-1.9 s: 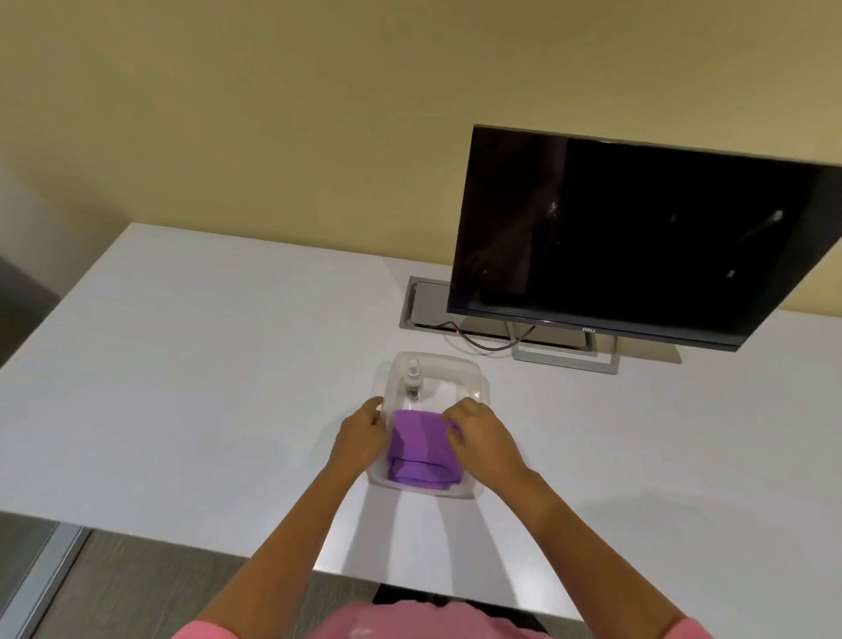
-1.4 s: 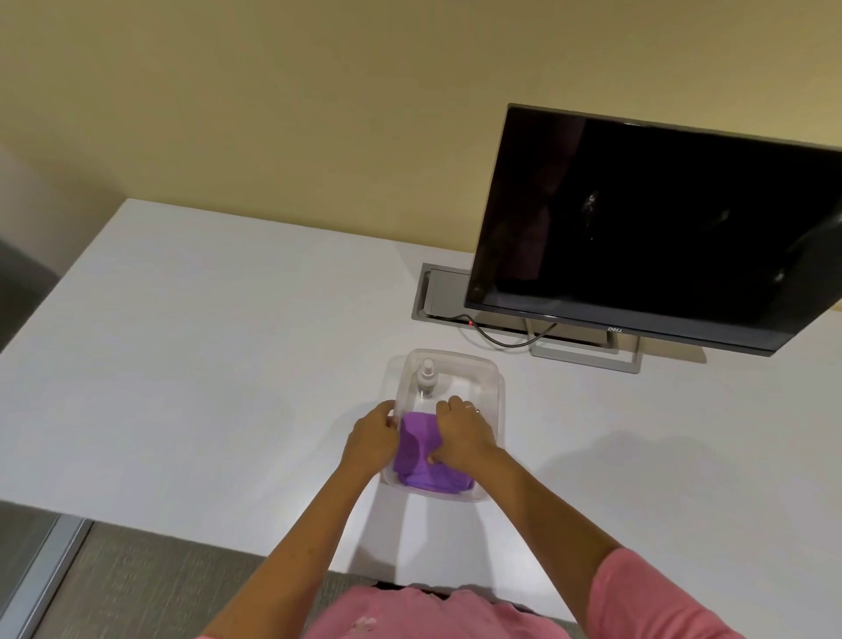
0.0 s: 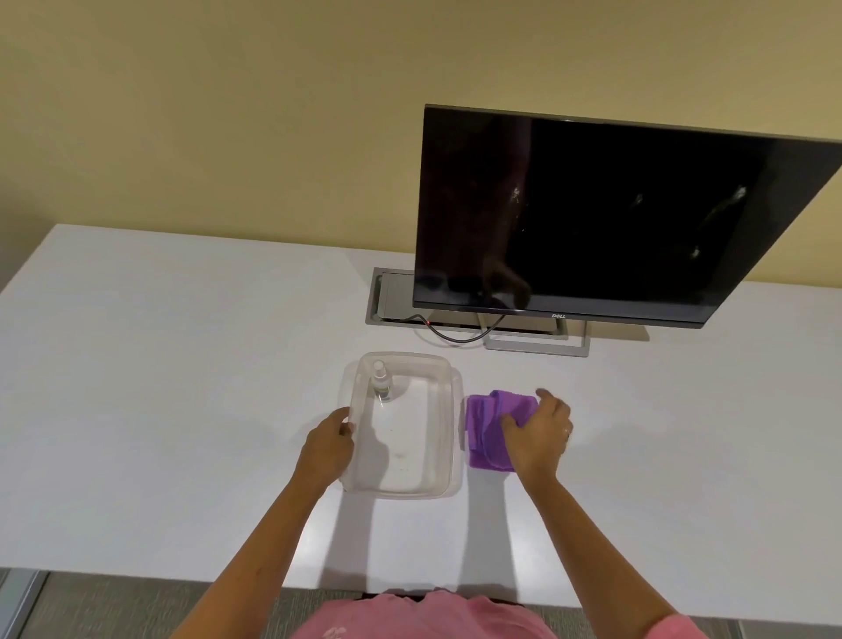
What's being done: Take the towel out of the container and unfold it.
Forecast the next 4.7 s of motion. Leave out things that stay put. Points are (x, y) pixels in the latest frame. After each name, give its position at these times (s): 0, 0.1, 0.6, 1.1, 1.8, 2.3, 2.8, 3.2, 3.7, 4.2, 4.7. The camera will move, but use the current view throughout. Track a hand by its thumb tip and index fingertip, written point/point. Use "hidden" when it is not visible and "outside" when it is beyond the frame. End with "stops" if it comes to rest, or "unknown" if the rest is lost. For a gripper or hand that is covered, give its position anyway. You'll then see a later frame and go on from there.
purple microfiber towel: (496, 430) (506, 430) (506, 430) (506, 430) (506, 430) (506, 430) (506, 430) (506, 430) (506, 430) (506, 430) (514, 432)
small white spray bottle: (380, 382) (380, 382) (382, 382) (391, 369) (468, 418) (584, 450) (671, 436) (678, 424) (673, 430) stops
small clear bottle cap: (379, 368) (379, 368) (382, 369) (398, 340) hidden hidden (592, 410) (599, 427) (599, 438) stops
left hand: (340, 428)/(351, 410) (339, 429)/(351, 409) (342, 427)/(353, 406) (349, 392)/(336, 370) (432, 408)/(453, 393) (514, 398)/(547, 403) (589, 413)/(591, 406) (605, 437)/(599, 426) (602, 437)/(596, 435) (581, 430)/(577, 407) (516, 433)/(475, 410)
right hand: (505, 415)/(536, 394) (484, 391)/(505, 369) (374, 396)/(387, 366) (381, 379)/(389, 366) (449, 424)/(453, 403) (559, 414)/(561, 437) (648, 419)/(646, 417) (675, 421)/(670, 411) (678, 433)/(668, 425) (689, 430)/(708, 405) (561, 452)/(549, 435)

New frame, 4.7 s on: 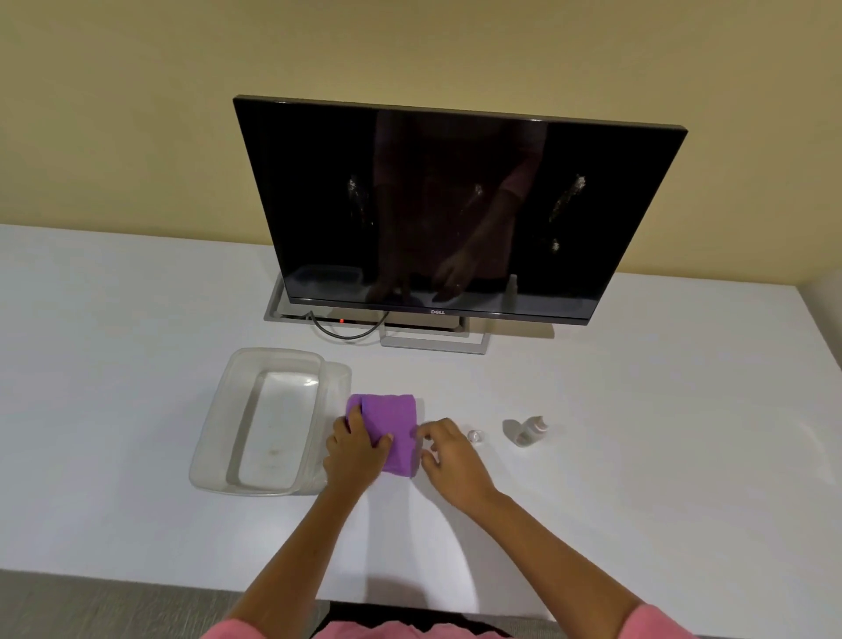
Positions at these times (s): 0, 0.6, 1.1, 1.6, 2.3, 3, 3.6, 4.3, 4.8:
purple microfiber towel: (387, 430) (382, 433) (385, 405) (359, 390) (371, 384) (394, 393) (385, 416) (393, 376) (390, 364)
left hand: (387, 431)/(352, 407) (394, 441)/(381, 412) (368, 387)/(381, 379) (292, 351)/(306, 341) (354, 361)/(363, 340) (346, 332)/(339, 304) (404, 345)/(404, 336) (331, 308)/(334, 296) (330, 306)/(346, 298)
right hand: (423, 451)/(417, 433) (408, 438)/(401, 428) (373, 401)/(397, 377) (400, 396)/(412, 374) (395, 394)/(428, 353) (438, 350)/(433, 355) (388, 370)/(385, 358) (468, 326)/(463, 320) (466, 312)/(465, 316)

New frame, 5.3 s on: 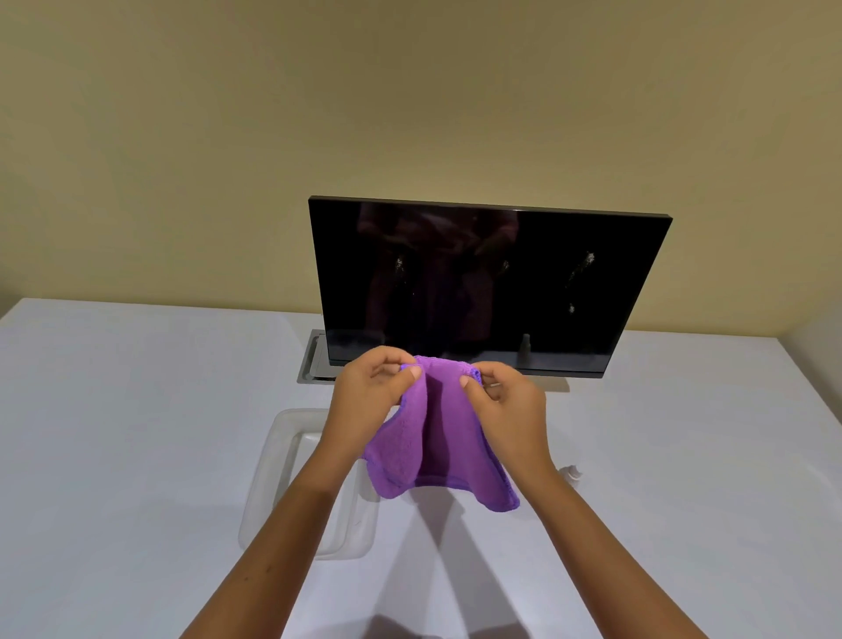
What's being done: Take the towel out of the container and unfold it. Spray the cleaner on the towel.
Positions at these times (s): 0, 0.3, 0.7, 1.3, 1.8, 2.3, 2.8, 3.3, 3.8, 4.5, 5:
purple microfiber towel: (441, 432) (437, 468) (454, 429) (436, 420) (419, 425) (431, 452) (427, 474) (443, 489) (446, 493) (453, 511) (445, 507)
small white spray bottle: (567, 477) (567, 477) (567, 477) (567, 477) (567, 477) (567, 477) (568, 479) (568, 481) (569, 486) (501, 480) (489, 491)
left hand: (417, 367)/(418, 363) (442, 369)/(445, 366) (410, 371)/(395, 352) (372, 359)/(387, 353) (429, 356)/(428, 368) (430, 395)/(430, 412) (418, 412)/(424, 417) (429, 449)/(431, 453) (428, 455)/(433, 456) (432, 450)/(442, 453) (428, 445)/(442, 450)
right hand: (468, 376)/(464, 371) (443, 380)/(435, 369) (454, 371)/(443, 365) (509, 366)/(499, 363) (435, 410)/(436, 362) (438, 400)/(443, 394) (574, 426)/(595, 413) (552, 488)/(559, 469) (547, 452)/(544, 441) (490, 492)/(473, 438) (478, 489)/(458, 444)

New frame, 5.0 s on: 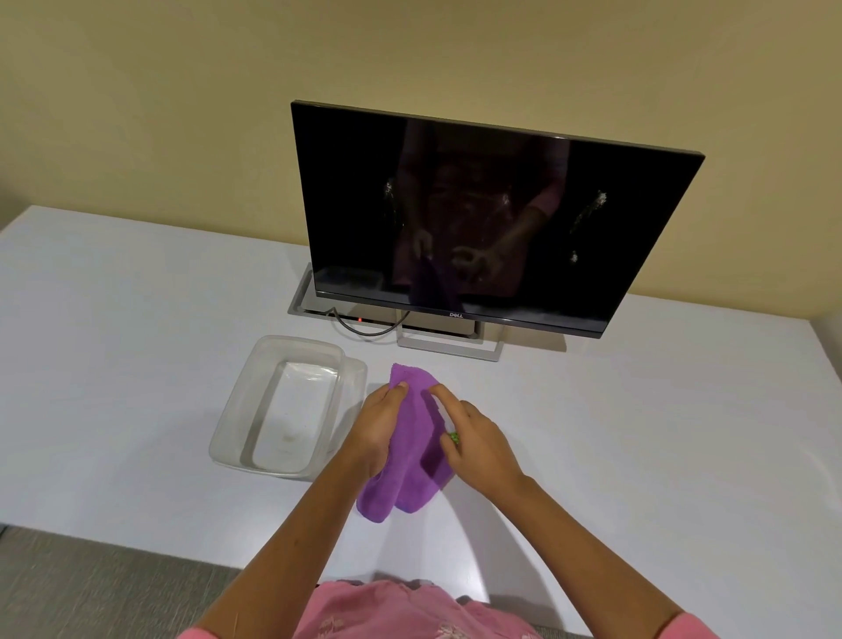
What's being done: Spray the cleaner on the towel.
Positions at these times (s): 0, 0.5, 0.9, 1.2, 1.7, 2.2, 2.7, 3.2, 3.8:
purple microfiber towel: (412, 444) (411, 441) (408, 440) (412, 438) (418, 436) (418, 443) (419, 444) (418, 428) (422, 408)
small white spray bottle: (454, 432) (446, 445) (446, 423) (457, 416) (517, 414) (565, 426) (565, 434) (552, 441) (531, 453)
left hand: (402, 383)/(416, 390) (399, 382)/(410, 386) (396, 383)/(413, 391) (400, 382)/(419, 392) (397, 387)/(413, 396) (395, 403)/(410, 410) (391, 408)/(392, 414) (405, 367)/(416, 366) (427, 320)/(440, 333)
right hand: (446, 431)/(432, 384) (438, 440)/(421, 399) (441, 415)/(427, 374) (451, 415)/(442, 375) (499, 407)/(511, 399) (551, 421)/(561, 413) (546, 433)/(559, 421) (527, 382)/(535, 367) (433, 365)/(423, 353)

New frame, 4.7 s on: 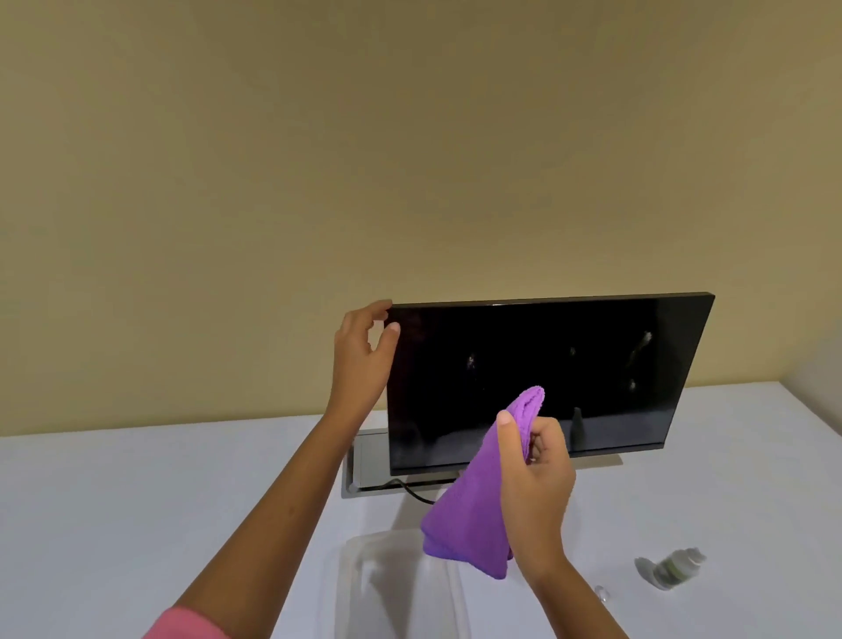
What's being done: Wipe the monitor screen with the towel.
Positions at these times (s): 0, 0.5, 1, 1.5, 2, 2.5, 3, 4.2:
purple microfiber towel: (480, 498) (473, 387) (459, 376) (466, 402) (490, 375) (461, 392) (464, 377) (505, 376)
left hand: (389, 313)/(391, 292) (394, 289)/(416, 304) (393, 299)/(407, 316) (393, 299)/(411, 319) (393, 299)/(408, 321) (394, 298)/(409, 308) (392, 298)/(415, 317) (408, 342)/(417, 301)
right hand: (498, 406)/(503, 439) (431, 341)/(439, 347) (395, 349)/(403, 317) (410, 392)/(404, 358) (435, 350)/(446, 312) (411, 384)/(391, 354) (415, 361)/(400, 328) (455, 366)/(440, 331)

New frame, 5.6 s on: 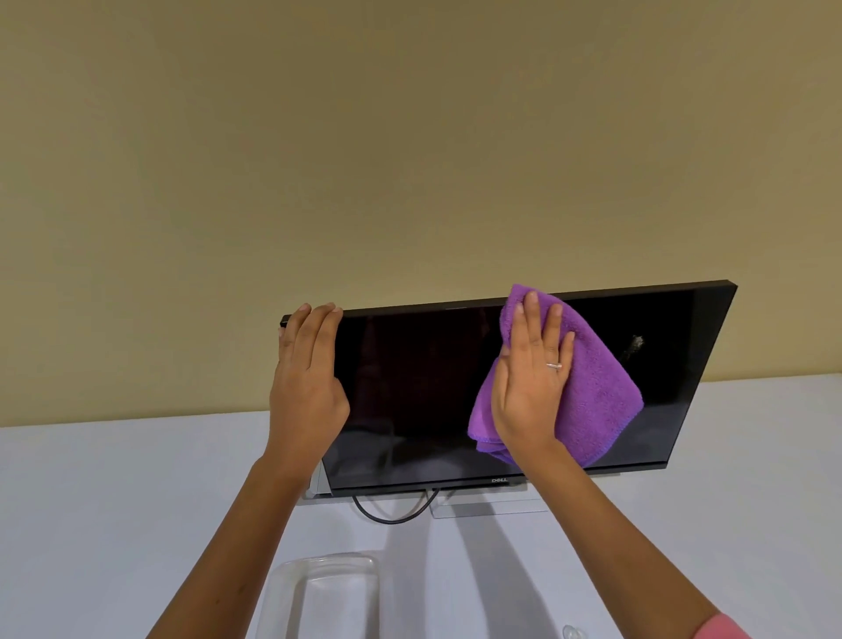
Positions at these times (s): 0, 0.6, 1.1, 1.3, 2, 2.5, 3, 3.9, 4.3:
purple microfiber towel: (563, 382) (546, 388) (627, 389) (585, 388) (631, 391) (643, 388) (692, 386) (683, 384) (628, 390)
left hand: (309, 383)/(333, 314) (324, 383)/(335, 314) (366, 373)/(358, 310) (439, 367)/(434, 295) (511, 330)/(473, 284) (482, 353)/(479, 298) (498, 368)/(481, 300) (533, 363)/(476, 302) (533, 361)/(478, 303)
right hand: (503, 351)/(518, 302) (488, 372)/(492, 318) (577, 356)/(594, 310) (515, 375)/(517, 320) (572, 364)/(587, 307) (586, 359)/(583, 310) (658, 357)/(678, 305) (697, 328)/(730, 286) (547, 368)/(546, 321)

